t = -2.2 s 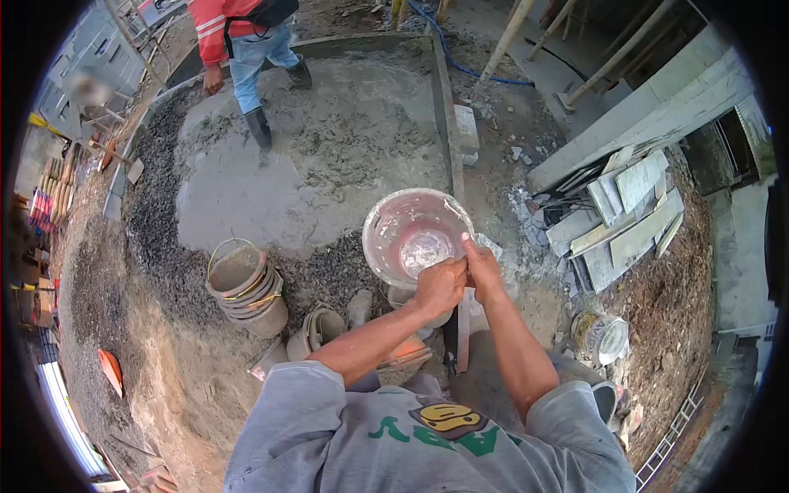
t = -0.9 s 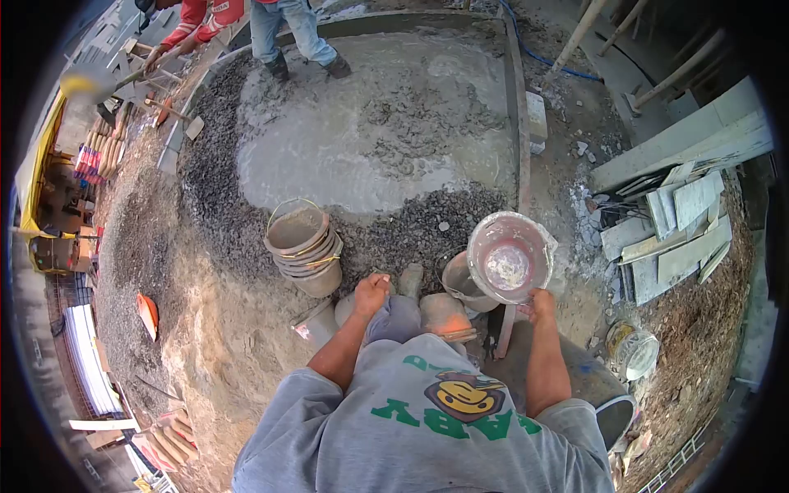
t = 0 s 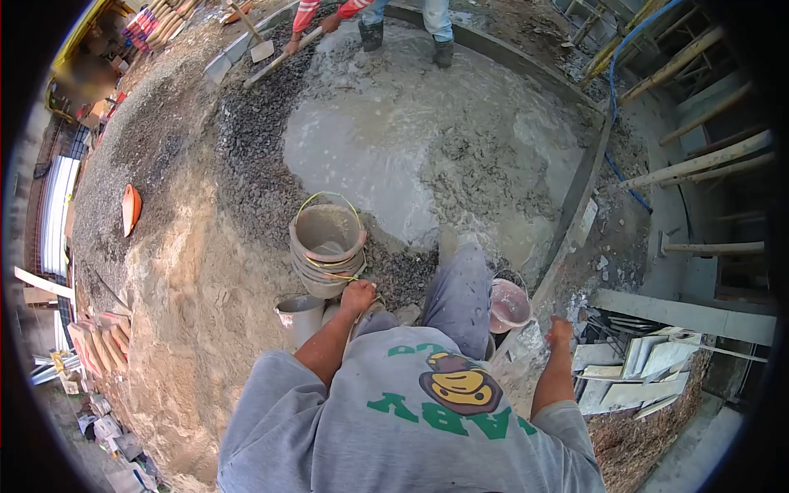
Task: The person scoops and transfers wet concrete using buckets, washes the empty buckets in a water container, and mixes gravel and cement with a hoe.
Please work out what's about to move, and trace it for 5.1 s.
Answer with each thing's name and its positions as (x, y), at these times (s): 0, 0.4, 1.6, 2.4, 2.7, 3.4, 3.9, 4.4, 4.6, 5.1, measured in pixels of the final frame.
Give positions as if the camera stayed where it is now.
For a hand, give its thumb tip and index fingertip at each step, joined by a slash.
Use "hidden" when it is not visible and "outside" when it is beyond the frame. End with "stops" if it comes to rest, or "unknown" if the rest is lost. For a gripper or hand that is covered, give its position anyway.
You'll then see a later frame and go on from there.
stack of buckets with yellow handle: (328, 250) (328, 250) (328, 250) (333, 253) (326, 256) (337, 259) (331, 326) (324, 312) (327, 295) (330, 292)
left hand: (374, 284)/(372, 292) (366, 229)/(370, 236) (367, 252)/(361, 268) (328, 267)/(313, 285) (315, 278)/(304, 284) (315, 278)/(304, 281) (286, 353)/(275, 350) (314, 299)/(298, 304) (320, 259)/(305, 262) (355, 253)/(342, 265)
right hand: (553, 317)/(552, 320) (537, 246)/(538, 253) (496, 125)/(500, 129) (422, 129)/(425, 131) (426, 122)/(429, 123) (379, 122)/(382, 122) (367, 125)/(368, 125) (371, 126)/(373, 125) (372, 138)/(375, 136) (385, 141)/(388, 139)

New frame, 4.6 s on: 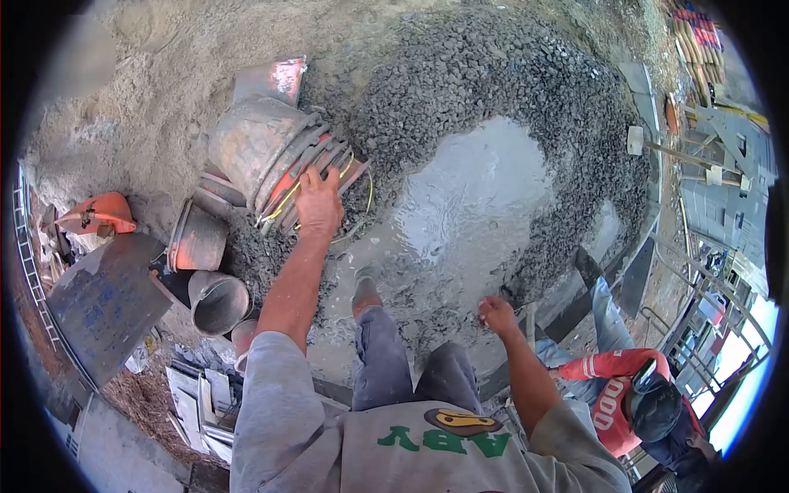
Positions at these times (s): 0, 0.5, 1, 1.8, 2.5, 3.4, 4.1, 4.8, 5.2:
left hand: (328, 197)/(328, 171) (327, 268)/(312, 245) (370, 267)/(358, 250) (417, 257)/(413, 247) (457, 271)/(454, 263) (476, 303)/(470, 293) (496, 427)/(494, 419) (417, 437)/(413, 433) (368, 436)/(364, 432)
right hand: (482, 304)/(482, 302) (471, 326)/(472, 321) (490, 360)/(486, 358) (430, 411)/(424, 409) (447, 422)/(444, 421) (445, 423)/(439, 421) (431, 450)/(428, 451) (459, 439)/(456, 437) (461, 439)/(460, 436)

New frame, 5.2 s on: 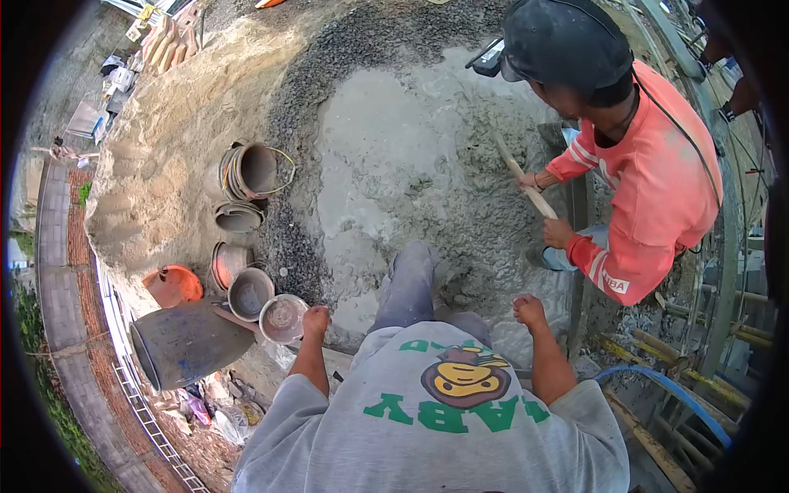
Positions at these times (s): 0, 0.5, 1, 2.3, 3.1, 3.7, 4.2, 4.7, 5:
wooden-handled hoe: outside outside outside outside outside outside outside (447, 26) (413, 29)
left hand: (330, 306)/(330, 308) (317, 257)/(318, 259) (271, 226)/(273, 228) (266, 167)/(267, 170) (261, 147)/(262, 150) (313, 66)/(313, 71) outside/(364, 4) (406, 8)/(407, 11) (388, 30)/(387, 34)
right hand: (516, 302)/(516, 302) (506, 294)/(506, 298) (422, 193)/(427, 196) (395, 114)/(401, 120) (380, 81)/(385, 87) outside outside outside outside

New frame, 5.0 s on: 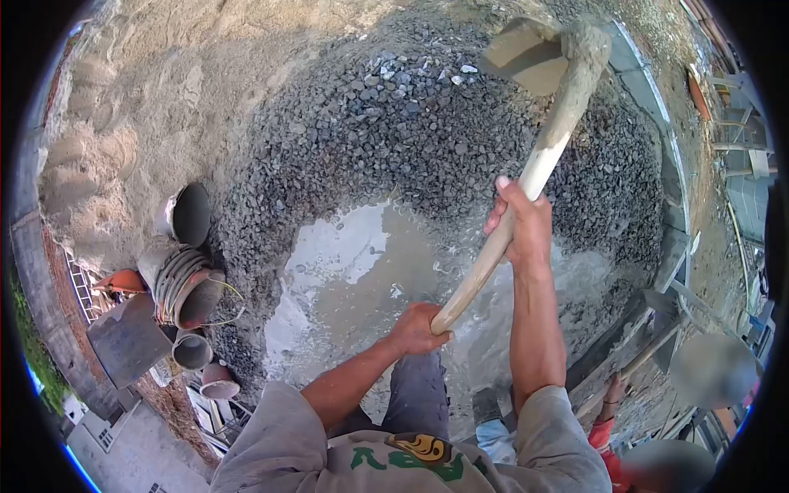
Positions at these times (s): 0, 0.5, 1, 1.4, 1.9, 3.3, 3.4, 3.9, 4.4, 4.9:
wooden-handled hoe: (528, 187) (421, 212) (494, 223) (425, 232) (427, 250) (415, 349) (466, 312) (445, 274) (443, 336) (524, 216)
left hand: (449, 333)/(446, 317) (369, 324)/(366, 322) (375, 367)/(376, 356) (409, 331)/(404, 337) (388, 356)/(385, 358) (362, 436)/(362, 428) (377, 421)/(379, 411) (404, 382)/(399, 383) (387, 429)/(388, 422) (463, 318)/(458, 316)
right hand: (501, 178)/(505, 190) (373, 218)/(374, 220) (353, 282)/(359, 283) (384, 221)/(389, 221) (384, 271)/(387, 273) (356, 380)/(362, 378) (377, 365)/(385, 362) (412, 301)/(413, 303) (390, 380)/(396, 378) (489, 235)/(491, 235)

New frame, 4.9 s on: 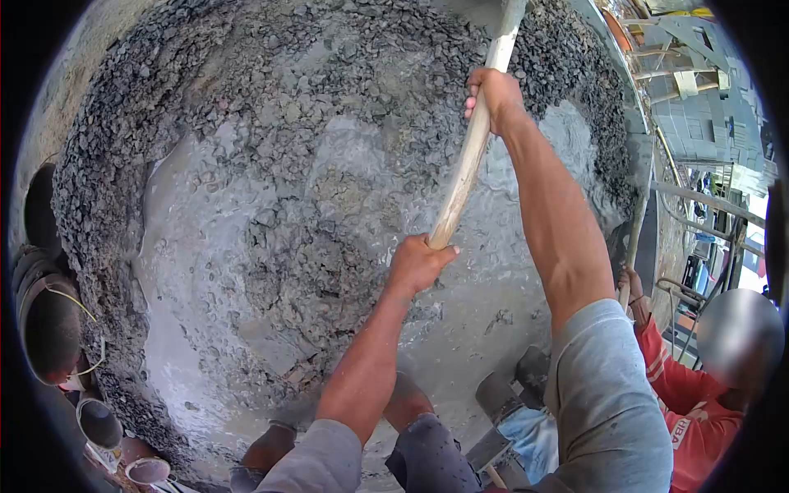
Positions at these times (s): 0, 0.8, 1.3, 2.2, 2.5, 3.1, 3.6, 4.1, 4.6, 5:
wooden-handled hoe: (483, 111) (412, 385) (461, 195) (449, 362) (440, 419) (392, 138) (392, 257) (345, 472) (395, 392) (376, 476)
left hand: (463, 247)/(447, 251) outside/(369, 492) (459, 319)/(447, 328) (360, 470)/(354, 454) outside/(341, 480) (386, 268)/(371, 281) (376, 406)/(362, 392) outside (386, 471)/(376, 471) outside
right hand: (473, 78)/(474, 81) (391, 413)/(394, 410) (458, 159)/(456, 161) (435, 358)/(433, 360) (420, 433)/(421, 433) (380, 114)/(381, 115) (379, 220)/(381, 223) (333, 473)/(334, 473) (387, 363)/(388, 361) (369, 484)/(370, 482)

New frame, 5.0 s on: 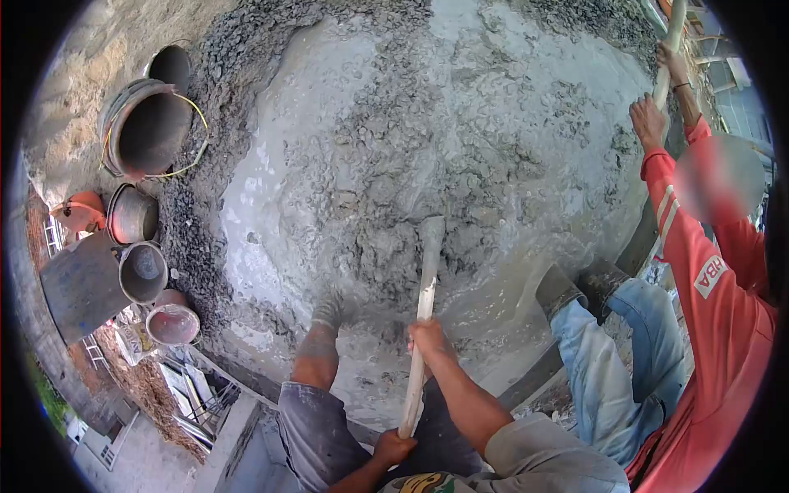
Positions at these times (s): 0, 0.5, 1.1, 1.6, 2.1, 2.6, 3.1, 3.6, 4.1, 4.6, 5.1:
wooden-handled hoe: (423, 320) (393, 155) (420, 314) (240, 96) (285, 185) (373, 126) (276, 137) (340, 250) (306, 93) (342, 252) (394, 275)
left hand: (416, 439)/(409, 437) (386, 257)/(378, 258) (418, 445)/(411, 447) (265, 194)/(266, 195) (330, 281)/(331, 285) (389, 316)/(393, 302) (303, 219)/(302, 225) (402, 373)/(401, 378) (311, 205)/(309, 205) (406, 360)/(405, 363) (402, 416)/(404, 405)
right hand: (412, 323)/(414, 322) (389, 123)/(392, 126) (400, 321)/(406, 319) (235, 74)/(237, 74) (271, 177)/(274, 179) (315, 155)/(325, 151) (276, 121)/(280, 122) (325, 262)/(331, 262) (305, 77)/(309, 79) (330, 252)/(333, 253) (364, 292)/(369, 291)

